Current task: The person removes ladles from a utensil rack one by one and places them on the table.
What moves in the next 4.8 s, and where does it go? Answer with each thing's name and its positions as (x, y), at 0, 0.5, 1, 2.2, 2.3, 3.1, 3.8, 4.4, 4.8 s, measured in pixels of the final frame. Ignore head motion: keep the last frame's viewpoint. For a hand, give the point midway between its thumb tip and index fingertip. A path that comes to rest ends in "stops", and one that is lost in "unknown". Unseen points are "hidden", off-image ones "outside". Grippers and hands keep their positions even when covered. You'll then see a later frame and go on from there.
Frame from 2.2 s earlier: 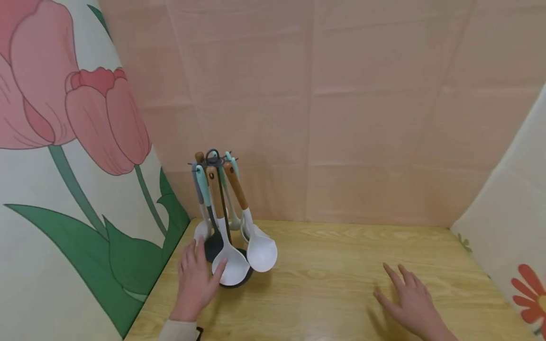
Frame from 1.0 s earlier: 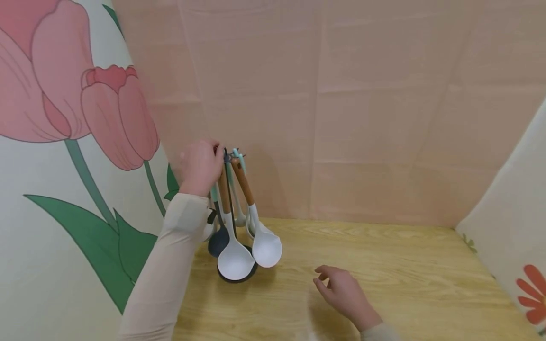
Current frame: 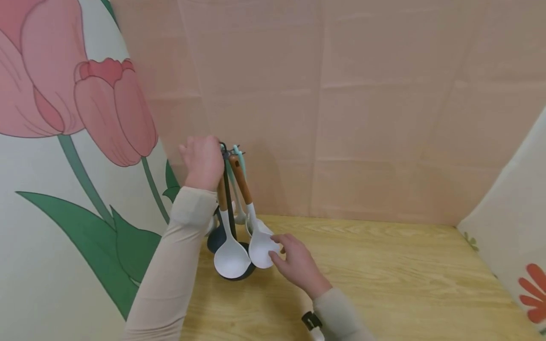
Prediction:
white ladle with wooden handle: (253, 217) (251, 218) (250, 219) (250, 225) (250, 225) (262, 229) (273, 242) (276, 248) (274, 252)
right hand: (281, 247) (265, 232) (261, 231) (259, 237) (259, 238) (270, 242) (280, 251) (284, 256) (282, 257)

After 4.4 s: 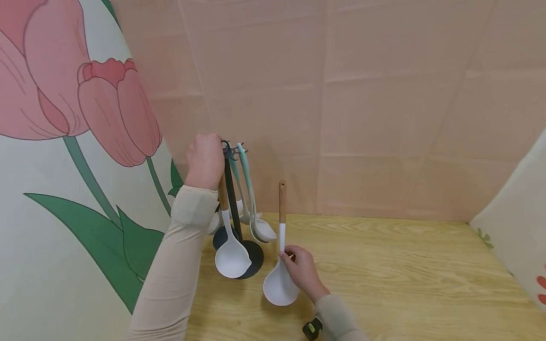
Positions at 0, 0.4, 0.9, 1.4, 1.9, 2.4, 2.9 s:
white ladle with wooden handle: (282, 246) (280, 249) (277, 255) (273, 257) (271, 260) (267, 265) (264, 267)
right hand: (290, 253) (288, 255) (284, 260) (282, 261) (280, 265) (276, 273) (277, 271)

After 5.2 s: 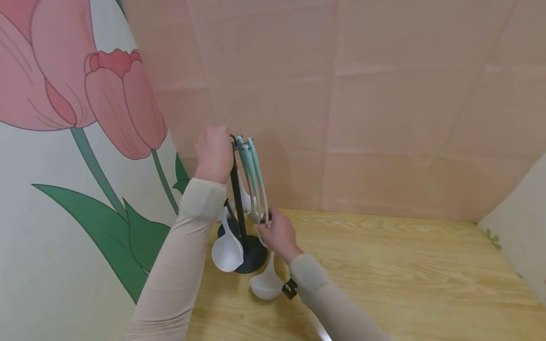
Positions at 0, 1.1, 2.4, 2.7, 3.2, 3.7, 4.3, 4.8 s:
white ladle with teal handle: (257, 203) (257, 203) (251, 203) (250, 206) (248, 210) (250, 212) (254, 213) (268, 219)
left hand: (235, 146) (237, 145) (237, 146) (237, 146) (240, 139) (245, 141) stops
right hand: (272, 223) (284, 215) (264, 215) (259, 220) (254, 226) (256, 229) (262, 229) (274, 234)

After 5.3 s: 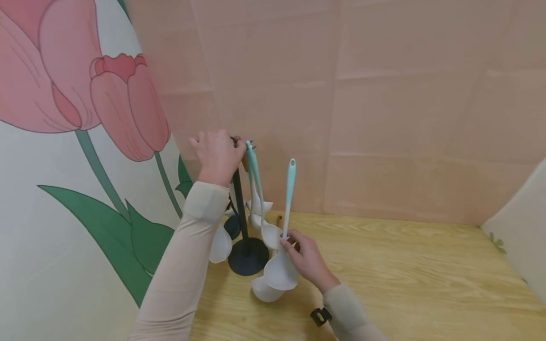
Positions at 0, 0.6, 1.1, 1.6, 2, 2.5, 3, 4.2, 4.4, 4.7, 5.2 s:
white ladle with teal handle: (286, 228) (287, 243) (293, 251) (295, 255) (294, 258) (294, 258) (295, 258) (291, 247) stops
right hand: (291, 240) (304, 250) (308, 257) (308, 262) (309, 264) (309, 264) (308, 265) (310, 265) (309, 261) (301, 257) (282, 244)

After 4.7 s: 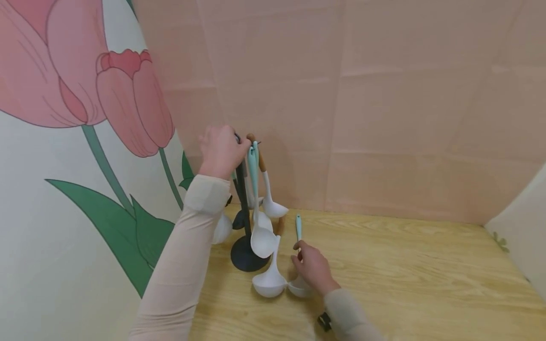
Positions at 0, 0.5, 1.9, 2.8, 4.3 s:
right hand: (304, 254) (285, 241) (267, 222) (263, 225) (263, 228)

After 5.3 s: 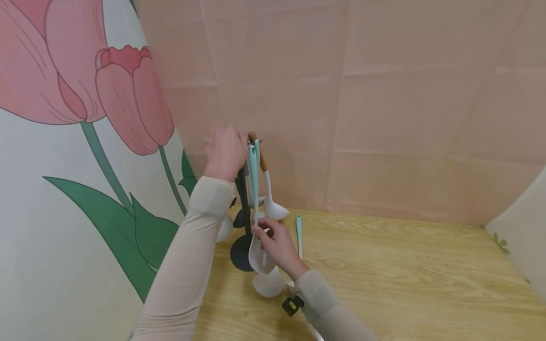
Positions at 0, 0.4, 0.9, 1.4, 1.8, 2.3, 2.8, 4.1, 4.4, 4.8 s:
white ladle with teal handle: (256, 213) (255, 213) (258, 213) (267, 216) (274, 221) (287, 225) (298, 233) (319, 245) (323, 250) (330, 257)
right hand: (263, 228) (263, 227) (265, 226) (271, 228) (281, 232) (294, 235) (305, 239) (329, 250) (333, 253) (340, 260)

